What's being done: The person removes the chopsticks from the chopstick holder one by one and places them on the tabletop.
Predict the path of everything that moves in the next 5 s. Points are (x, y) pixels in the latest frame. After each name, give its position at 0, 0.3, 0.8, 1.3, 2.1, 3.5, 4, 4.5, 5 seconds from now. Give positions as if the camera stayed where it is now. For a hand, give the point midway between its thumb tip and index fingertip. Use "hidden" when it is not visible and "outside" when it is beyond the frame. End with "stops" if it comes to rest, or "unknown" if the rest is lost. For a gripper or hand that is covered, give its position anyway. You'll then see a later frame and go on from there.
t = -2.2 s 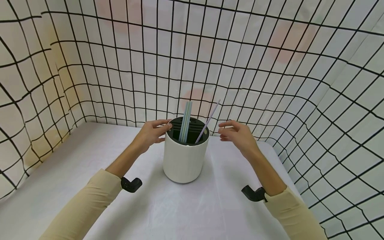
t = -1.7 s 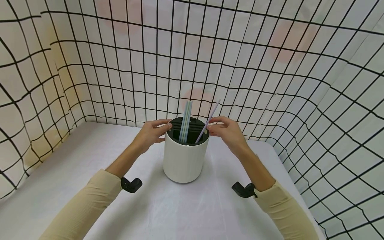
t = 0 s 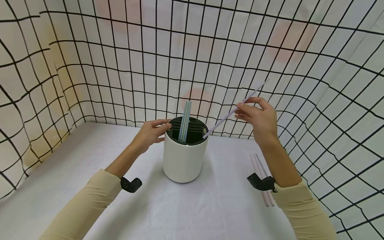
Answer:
lilac chopstick: (236, 108) (243, 117) (247, 139) (251, 161) (254, 175) stops
right hand: (242, 103) (249, 110) (250, 131) (253, 148) (253, 163) (254, 166) (254, 160) (232, 136) (204, 123)

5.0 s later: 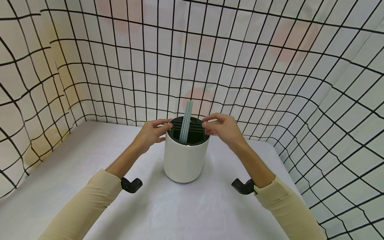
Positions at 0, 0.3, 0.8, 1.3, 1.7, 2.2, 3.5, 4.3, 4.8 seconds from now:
light blue chopstick: (189, 123) (189, 123) (189, 123) (196, 116) (205, 110) (225, 112) (245, 159) (252, 179) (252, 178)
right hand: (206, 123) (195, 124) (190, 127) (196, 120) (210, 106) (235, 100) (248, 144) (252, 167) (251, 166)

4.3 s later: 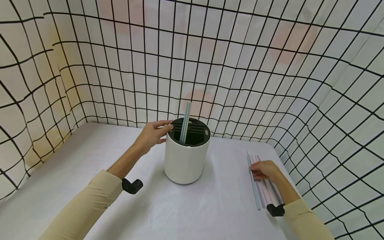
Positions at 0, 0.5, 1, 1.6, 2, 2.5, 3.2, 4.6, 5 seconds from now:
pale green chopstick: (187, 123) (187, 123) (187, 123) (187, 123) (187, 123) (187, 123) (182, 123) (202, 117) (224, 107)
right hand: (252, 168) (252, 167) (252, 166) (252, 162) (239, 142) (205, 127) (187, 129) (208, 110) (230, 100)

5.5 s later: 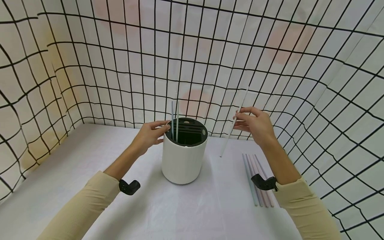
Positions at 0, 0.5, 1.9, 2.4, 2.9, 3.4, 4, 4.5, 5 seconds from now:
pale green chopstick: (235, 121) (240, 152) (245, 179) stops
right hand: (239, 113) (242, 140) (245, 166) (248, 167) (240, 153) (211, 132) (184, 128) (179, 130) (179, 128)

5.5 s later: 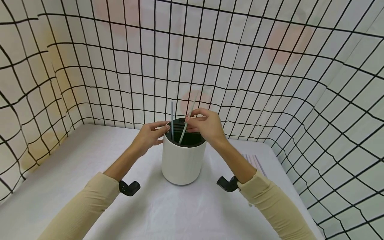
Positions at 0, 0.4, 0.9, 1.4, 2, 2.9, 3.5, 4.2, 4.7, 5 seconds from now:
pale green chopstick: (188, 119) (202, 113) (232, 105) (236, 130) (240, 159) (241, 178) stops
right hand: (189, 119) (206, 109) (235, 99) (240, 120) (242, 146) (241, 164) (241, 166) (240, 155) (218, 131) (198, 125)

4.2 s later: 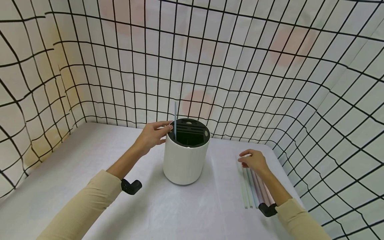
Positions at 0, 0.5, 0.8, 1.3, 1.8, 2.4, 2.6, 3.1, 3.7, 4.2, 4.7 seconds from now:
light blue chopstick: (175, 121) (175, 121) (175, 121) (175, 121) (175, 121) (184, 119) (189, 117) (204, 113) (233, 115) (236, 142) (235, 170)
right hand: (241, 157) (221, 132) (201, 126) (182, 128) (178, 130) (185, 123) (189, 120) (209, 107) (240, 106) (240, 134) (237, 155)

